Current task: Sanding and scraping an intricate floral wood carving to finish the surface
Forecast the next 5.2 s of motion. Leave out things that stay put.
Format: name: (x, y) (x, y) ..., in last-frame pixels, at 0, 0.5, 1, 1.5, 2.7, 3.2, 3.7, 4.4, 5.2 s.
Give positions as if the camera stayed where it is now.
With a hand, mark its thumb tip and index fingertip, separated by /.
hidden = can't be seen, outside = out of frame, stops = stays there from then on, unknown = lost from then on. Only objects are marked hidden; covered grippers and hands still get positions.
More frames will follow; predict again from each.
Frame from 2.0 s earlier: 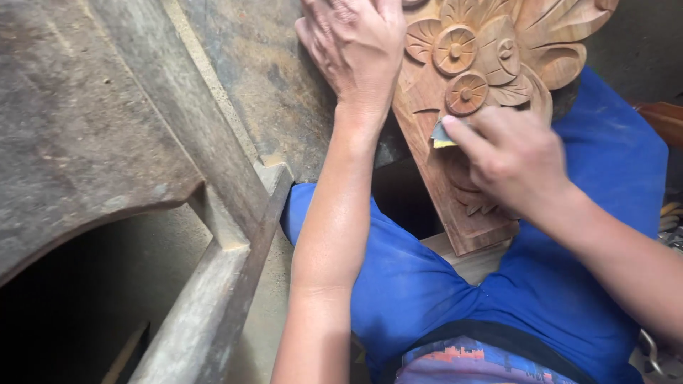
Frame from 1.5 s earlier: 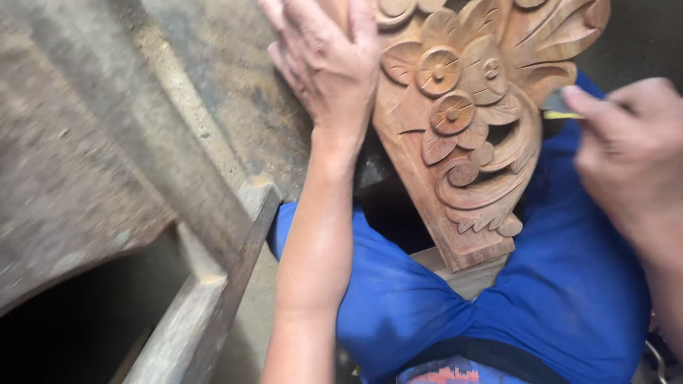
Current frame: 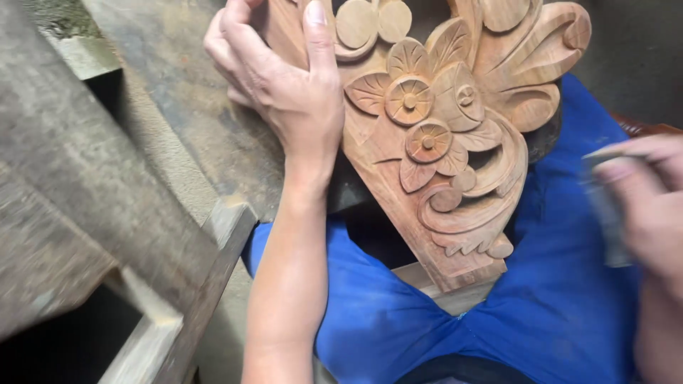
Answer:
carved floral wooden panel: (446, 111) (424, 109) (403, 119) (391, 117) (452, 133) (443, 83) (432, 66) (404, 51) (416, 49)
folded grey and yellow sandpaper: (608, 211) (479, 212) (466, 209) (464, 214) (571, 146) (560, 140) (547, 132) (469, 131) (483, 127)
left hand: (314, 9)/outside (315, 12)/(249, 9) (322, 27)/(286, 41) (308, 29)/(291, 48) (310, 166)/(268, 156) (366, 205)/(330, 219) (442, 61)/(409, 24) (356, 3)/outside (368, 5)/outside
right hand: (572, 168)/(566, 169) (467, 164)/(473, 164) (461, 164)/(475, 172) (453, 161)/(464, 163) (566, 145)/(577, 136) outside (543, 96)/(558, 77) (485, 60)/(485, 76) (494, 57)/(491, 70)

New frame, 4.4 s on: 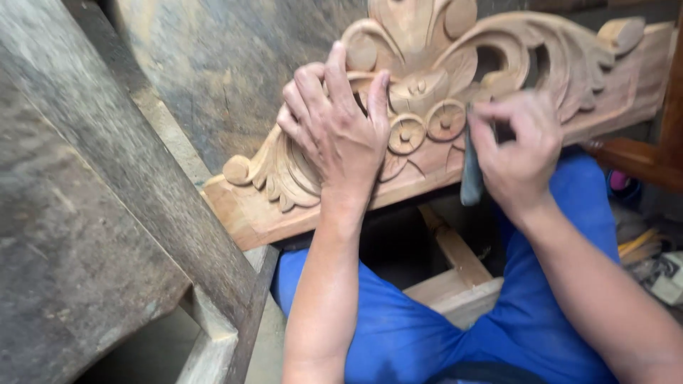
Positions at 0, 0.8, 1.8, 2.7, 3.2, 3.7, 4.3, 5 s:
folded grey and yellow sandpaper: (471, 160) (482, 156) (470, 178) (511, 205) (540, 205) (538, 204) (536, 205) (541, 204)
left hand: (385, 70)/(338, 47) (394, 71)/(347, 48) (392, 71)/(342, 56) (393, 73)/(344, 58) (533, 189)/(518, 169) (524, 175)/(523, 161) (522, 184)/(535, 171) (514, 183)/(531, 174)
right hand: (478, 106)/(480, 118) (485, 104)/(484, 114) (474, 131)/(485, 141) (509, 172)/(514, 170) (519, 172)/(531, 170) (530, 173)/(556, 171) (524, 185)/(553, 181) (526, 179)/(548, 175)

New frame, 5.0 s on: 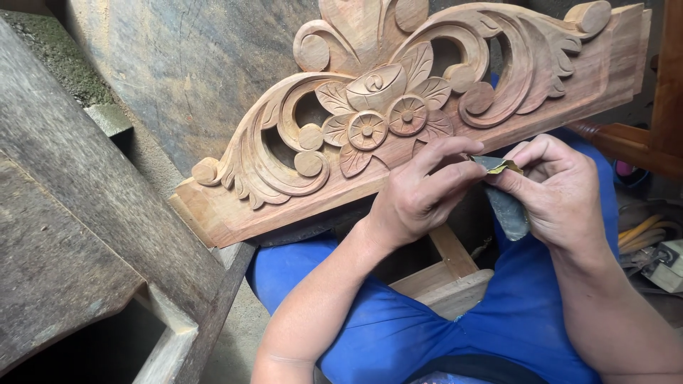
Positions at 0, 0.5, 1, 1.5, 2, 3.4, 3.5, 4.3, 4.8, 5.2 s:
carved floral wooden panel: (380, 96) (380, 96) (380, 96) (380, 96) (380, 96) (375, 96) (374, 99) (372, 94) (369, 97) (364, 96)
folded grey and yellow sandpaper: (506, 198) (496, 198) (485, 169) (497, 199) (496, 207) (474, 165) (458, 161) (483, 177) (465, 175) (470, 204)
left hand: (468, 179)/(484, 170) (470, 167)/(470, 162) (457, 168)/(473, 168) (478, 176)/(475, 145) (470, 177)/(469, 176) (268, 80)/(250, 72) (267, 81)/(258, 77) (271, 74)/(265, 90) (269, 76)/(265, 90) (264, 73)/(266, 86)
right hand: (491, 174)/(512, 169) (488, 184)/(499, 164) (489, 171)/(504, 181) (477, 183)/(489, 171) (475, 189)/(490, 177) (445, 133)/(457, 127) (430, 127)/(440, 120) (456, 139)/(460, 137) (441, 131)/(452, 135) (439, 166)/(447, 164)

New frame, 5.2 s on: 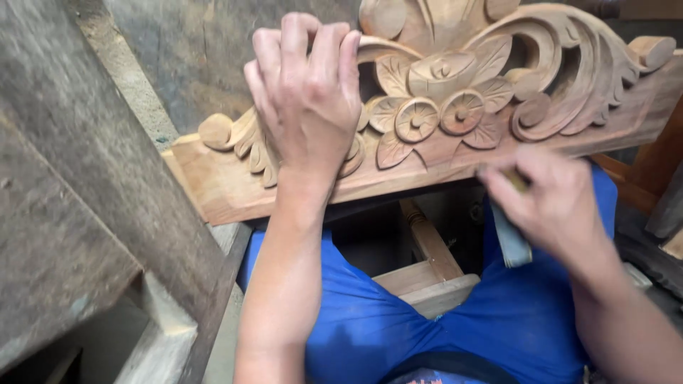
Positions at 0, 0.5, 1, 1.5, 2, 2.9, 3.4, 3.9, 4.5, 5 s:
carved floral wooden panel: (440, 85) (449, 84) (449, 87) (449, 96) (451, 110) (447, 98) (447, 98) (447, 98) (438, 79) (439, 83)
folded grey and yellow sandpaper: (510, 219) (562, 190) (528, 160) (484, 249) (442, 270) (526, 281) (495, 333) (577, 235) (479, 167) (485, 168)
left hand: (355, 32)/(341, 49) (372, 32)/(360, 30) (362, 40)/(354, 40) (313, 103)/(302, 79) (401, 222)/(378, 188) (568, 329)/(533, 274) (491, 344)/(492, 325) (451, 244)/(439, 217) (367, 70)/(330, 36) (367, 75)/(333, 53)
right hand: (484, 175)/(492, 174) (572, 159)/(569, 151) (532, 116)/(530, 110) (477, 217)/(471, 212) (424, 254)/(424, 258) (523, 242)/(512, 236) (500, 348)/(494, 319) (570, 232)/(581, 230) (508, 166)/(481, 159) (504, 163)/(487, 159)

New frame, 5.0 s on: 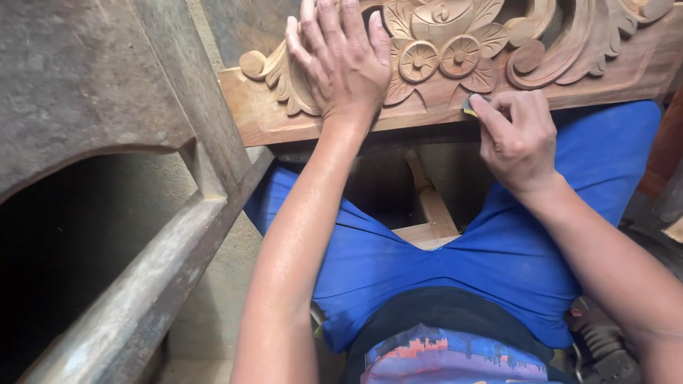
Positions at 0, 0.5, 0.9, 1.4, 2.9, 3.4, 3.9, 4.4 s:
carved floral wooden panel: (440, 30) (436, 33) (442, 34) (438, 30) (434, 27) (430, 26) (424, 32) (424, 32)
folded grey and yellow sandpaper: (471, 106) (465, 110) (470, 110) (501, 108) outside outside hidden hidden
left hand: (374, 16)/outside (367, 18)/(348, 10) (374, 19)/(355, 11) (368, 18)/(349, 12) (377, 15)/outside (374, 16)/outside (518, 356)/(508, 342) outside
right hand: (487, 101)/(473, 97) (486, 103)/(467, 98) (486, 104)/(472, 100) (514, 101)/(503, 95) outside outside unknown

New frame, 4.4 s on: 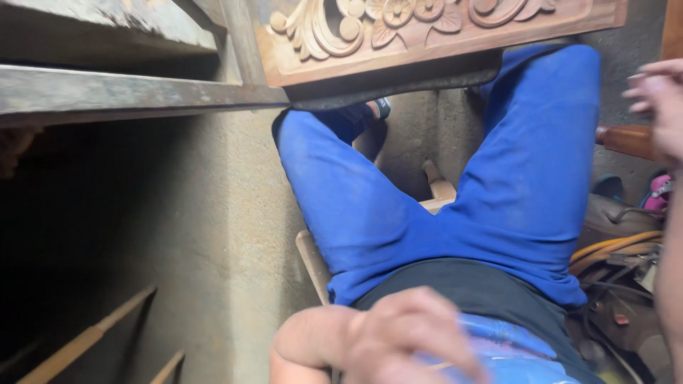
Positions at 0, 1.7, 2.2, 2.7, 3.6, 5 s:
carved floral wooden panel: (414, 11) outside (418, 6) (422, 4) (420, 5) (418, 8)
small reddish sandpaper strip: (651, 83) hidden (441, 87) (427, 11) outside (421, 39)

